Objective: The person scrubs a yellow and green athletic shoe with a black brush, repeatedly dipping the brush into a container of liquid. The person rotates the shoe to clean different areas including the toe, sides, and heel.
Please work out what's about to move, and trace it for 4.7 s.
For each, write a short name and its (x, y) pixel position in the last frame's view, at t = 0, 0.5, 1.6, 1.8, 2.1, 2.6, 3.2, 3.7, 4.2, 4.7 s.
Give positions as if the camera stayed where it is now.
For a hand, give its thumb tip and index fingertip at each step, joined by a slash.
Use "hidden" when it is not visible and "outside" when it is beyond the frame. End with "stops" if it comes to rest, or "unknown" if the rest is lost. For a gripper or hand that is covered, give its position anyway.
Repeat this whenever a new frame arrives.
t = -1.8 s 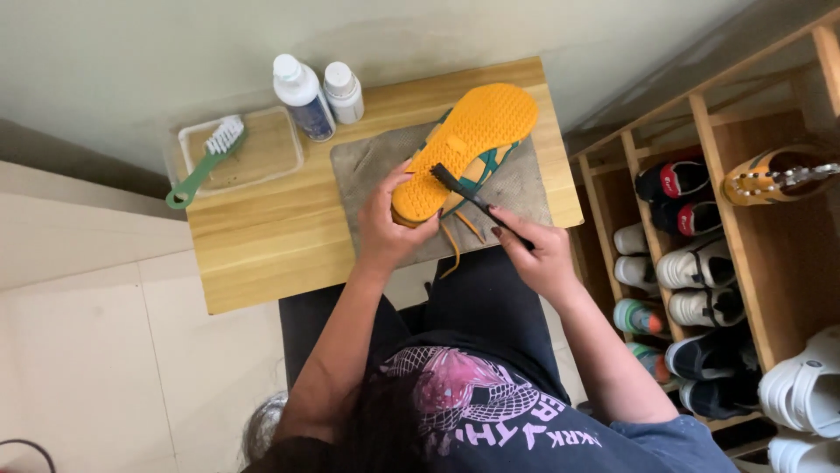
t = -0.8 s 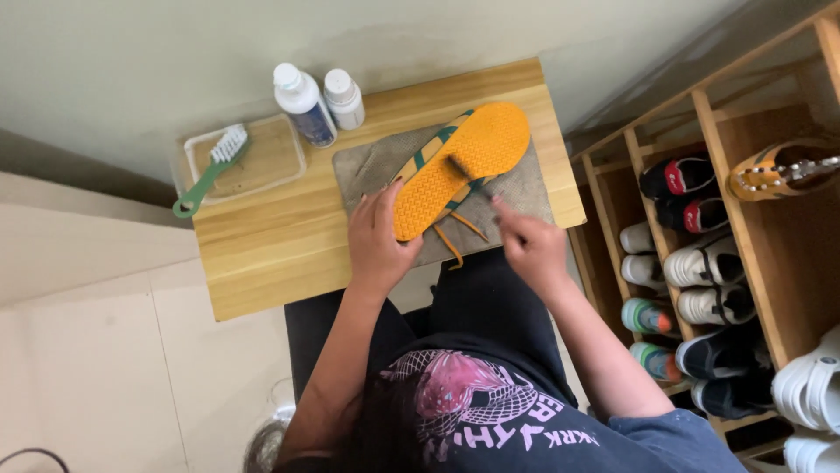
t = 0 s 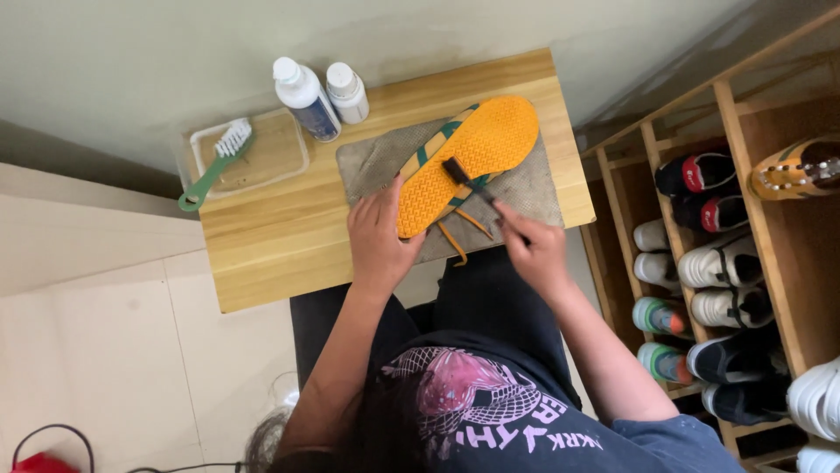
yellow and green athletic shoe: (465, 162) (465, 168) (472, 183) (457, 174) stops
black brush: (487, 197) (513, 180) (525, 184) (544, 177) (548, 180) (559, 170) (564, 166) (563, 169) (559, 170) (572, 158)
left hand: (422, 229)/(399, 176) (427, 222)/(427, 192) (440, 225)/(436, 236) (425, 219)/(425, 234) (423, 223)/(422, 241) (431, 222)/(425, 241) (442, 225)/(424, 240) stops
right hand: (503, 224)/(497, 208) (523, 208)/(523, 190) (535, 211)/(536, 193) (550, 207)/(552, 189) (557, 208)/(555, 190) (563, 197)/(562, 178) (567, 193)/(569, 172) (564, 193)/(567, 174) (562, 198)/(565, 179) (573, 183)/(577, 164)

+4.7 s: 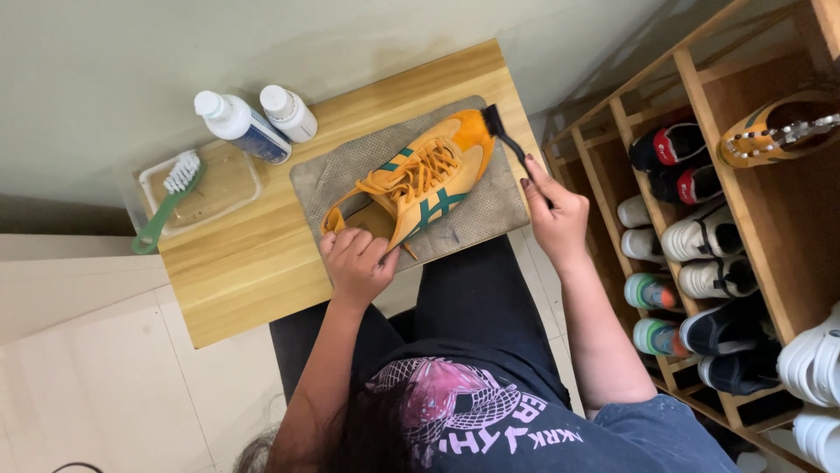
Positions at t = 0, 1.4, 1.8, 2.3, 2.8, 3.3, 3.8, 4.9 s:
black brush: (521, 155) (513, 163) (513, 170) (510, 169) (508, 171) (507, 181) (500, 183) (504, 174)
right hand: (526, 180)/(526, 161) (518, 187)/(519, 169) (524, 197)/(515, 173) (522, 200)/(511, 175) (520, 204)/(510, 179) (512, 208)/(506, 185) (508, 210)/(500, 187) (519, 203)/(514, 180)

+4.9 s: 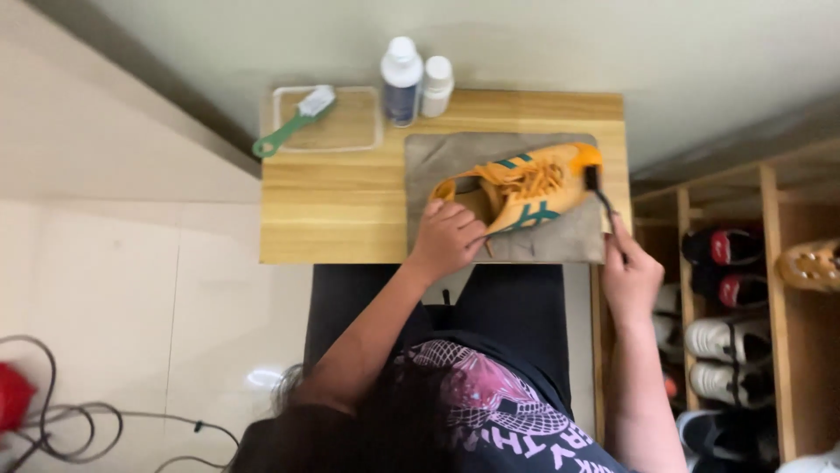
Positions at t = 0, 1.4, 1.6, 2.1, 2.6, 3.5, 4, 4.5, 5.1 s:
yellow and green athletic shoe: (520, 188) (494, 195) (494, 195) (509, 195) (515, 194) (519, 180) (518, 176) (522, 181) (519, 184)
black brush: (608, 208) (375, 118) (373, 126) (358, 154) (360, 154) (616, 204) (601, 206) (602, 209) (617, 206)
left hand: (486, 233)/(478, 236) (459, 239)/(439, 180) (458, 239)/(439, 180) (464, 232)/(451, 180) (461, 233)/(450, 186) (468, 203)/(447, 201) (459, 189)/(439, 189) (466, 191)/(444, 193) (470, 198)/(447, 197)
right hand: (611, 238)/(616, 216) (387, 132)/(379, 120) (384, 140)/(377, 129) (374, 172)/(365, 159) (378, 172)/(366, 159) (625, 233)/(622, 214) (620, 236)/(615, 220) (616, 238)/(611, 224) (624, 231)/(625, 213)

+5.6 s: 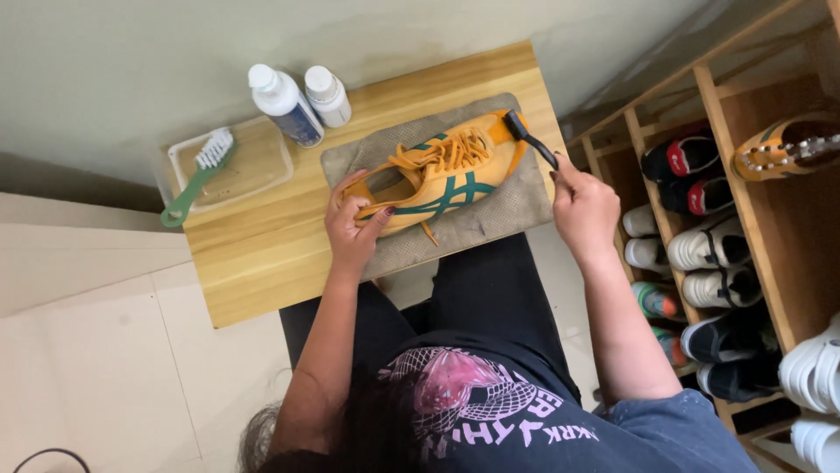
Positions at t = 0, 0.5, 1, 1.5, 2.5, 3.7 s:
black brush: (545, 152) (559, 158) (537, 182) (513, 202) (527, 172) (504, 180)
left hand: (391, 204)/(370, 209) (391, 204)/(370, 209) (391, 202)/(370, 207) (392, 197)/(371, 203) (381, 195)/(368, 210) (368, 192)/(360, 207)
right hand: (557, 176)/(552, 157) (569, 183)/(567, 165) (548, 205)/(546, 189) (521, 227)/(521, 211) (534, 201)/(536, 180) (517, 206)/(510, 193)

